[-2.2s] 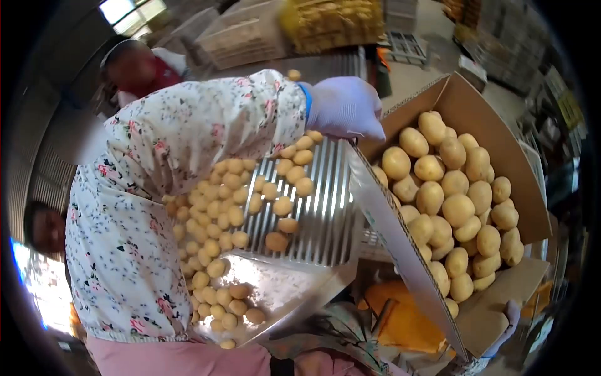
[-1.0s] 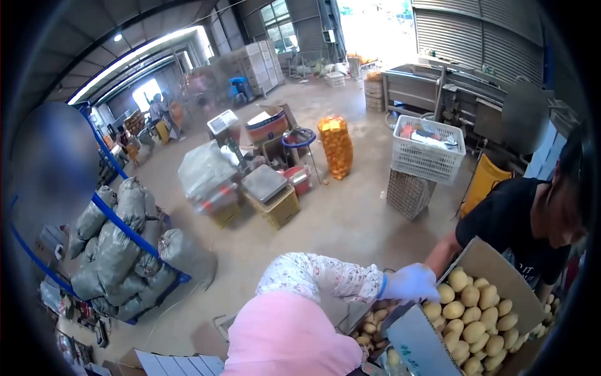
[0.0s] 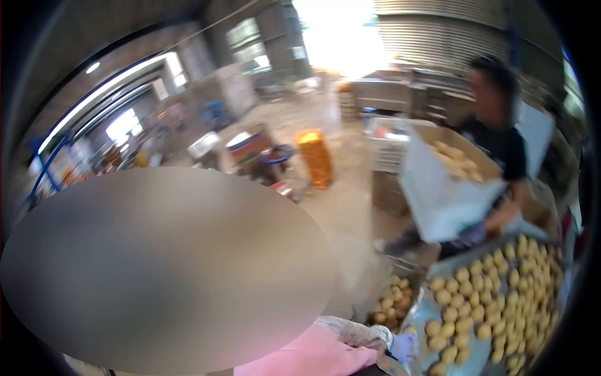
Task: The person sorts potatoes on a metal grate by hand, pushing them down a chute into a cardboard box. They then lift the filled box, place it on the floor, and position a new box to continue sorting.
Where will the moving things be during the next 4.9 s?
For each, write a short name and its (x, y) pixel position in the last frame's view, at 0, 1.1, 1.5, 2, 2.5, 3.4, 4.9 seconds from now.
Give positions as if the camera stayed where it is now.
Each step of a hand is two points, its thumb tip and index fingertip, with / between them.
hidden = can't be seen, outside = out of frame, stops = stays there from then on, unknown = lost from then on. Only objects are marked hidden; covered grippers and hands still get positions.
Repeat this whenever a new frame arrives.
left hand: (406, 361)/(410, 355) (412, 361)/(417, 346) (418, 343)/(427, 328) (407, 366)/(422, 365) outside outside outside

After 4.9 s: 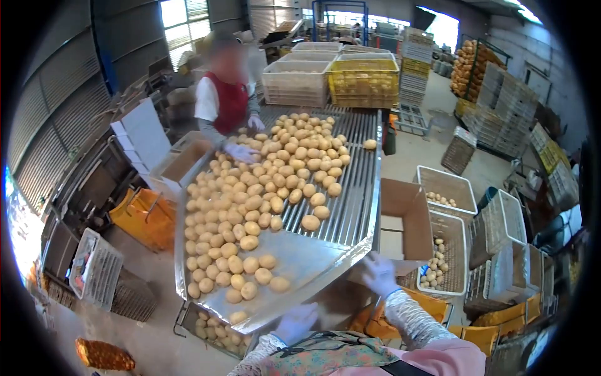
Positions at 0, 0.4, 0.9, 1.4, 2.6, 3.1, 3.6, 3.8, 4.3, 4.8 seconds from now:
pile of loose potatoes: (258, 193) (237, 197) (216, 213) (231, 219) (221, 225) (227, 209) (250, 188) (252, 182) (267, 185) (221, 224)
left hand: (316, 317)/(316, 307) (248, 298)/(243, 283) (257, 285)/(242, 273) (232, 257)/(217, 257) (244, 310)/(235, 295) (238, 280)/(225, 264) (276, 290)/(269, 272) (239, 300)/(233, 288) (249, 297)/(238, 281) (272, 294)/(257, 276)
right hand: (364, 277)/(364, 258) (283, 300)/(274, 284) (269, 292)/(266, 290) (254, 203)/(248, 198) (276, 292)/(260, 271) (277, 279)/(268, 275) (273, 264)/(266, 246) (276, 294)/(263, 280) (279, 276)/(274, 264) (270, 295)/(257, 280)

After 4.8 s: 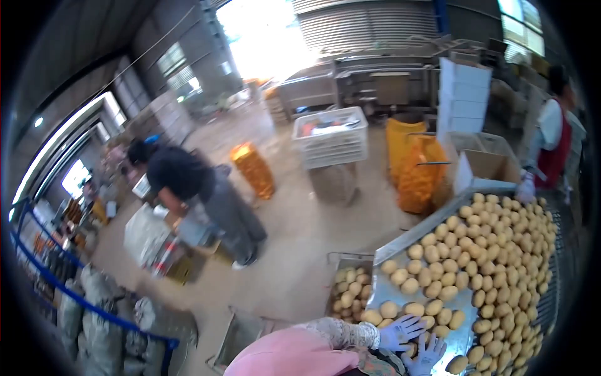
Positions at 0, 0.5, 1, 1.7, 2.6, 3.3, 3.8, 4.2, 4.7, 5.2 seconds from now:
pile of loose potatoes: (474, 277) (463, 266) (483, 273) (491, 280) (495, 285) (510, 276) (509, 280) (504, 279) (485, 281) (475, 280)
left hand: (408, 348)/(425, 329) (412, 315)/(424, 290) (422, 352)/(439, 339) (414, 341)/(431, 323) (406, 321)/(418, 303) (422, 341)/(437, 327) (409, 298)/(415, 280) (424, 303)/(429, 280) (401, 332)/(416, 316) (428, 306)/(431, 285)
right hand: (407, 350)/(422, 334) (440, 340)/(448, 326) (457, 331)/(470, 319) (411, 360)/(414, 351) (450, 355)/(456, 348) (439, 355)/(456, 340) (392, 335)/(403, 319) (479, 361)/(495, 356) (420, 362)/(440, 344) (382, 340)/(385, 333)

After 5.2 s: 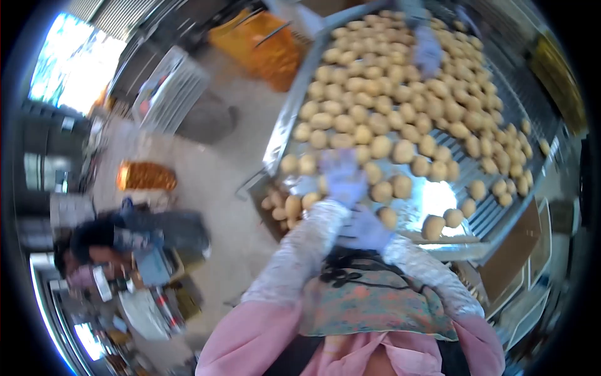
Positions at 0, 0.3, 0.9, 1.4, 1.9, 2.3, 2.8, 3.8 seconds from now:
grey sack of potatoes on a metal frame: (280, 207) (280, 207) (280, 207) (292, 209) (262, 234) (216, 236) (198, 238) (205, 230)
empty grey sack on a metal frame: hidden (253, 309) (253, 309) (253, 309) (253, 309) (253, 309) (253, 309) (283, 226)
pile of loose potatoes: (394, 118) (380, 121) (362, 125) (326, 141) (311, 141) (317, 137) (318, 133) (370, 112)
left hand: (362, 173)/(348, 151) (351, 224)/(351, 201) (288, 263)/(284, 253) (273, 167)/(269, 165) (240, 220)/(240, 218) (208, 272)/(211, 272) (211, 272)/(214, 271) (268, 180)/(266, 180)
right hand: (341, 243)/(338, 233) (406, 240)/(407, 211) (315, 225)/(303, 208) (287, 186)/(283, 165) (293, 184)/(287, 166) (292, 184)/(286, 167) (291, 185)/(285, 168) (302, 197)/(293, 188)

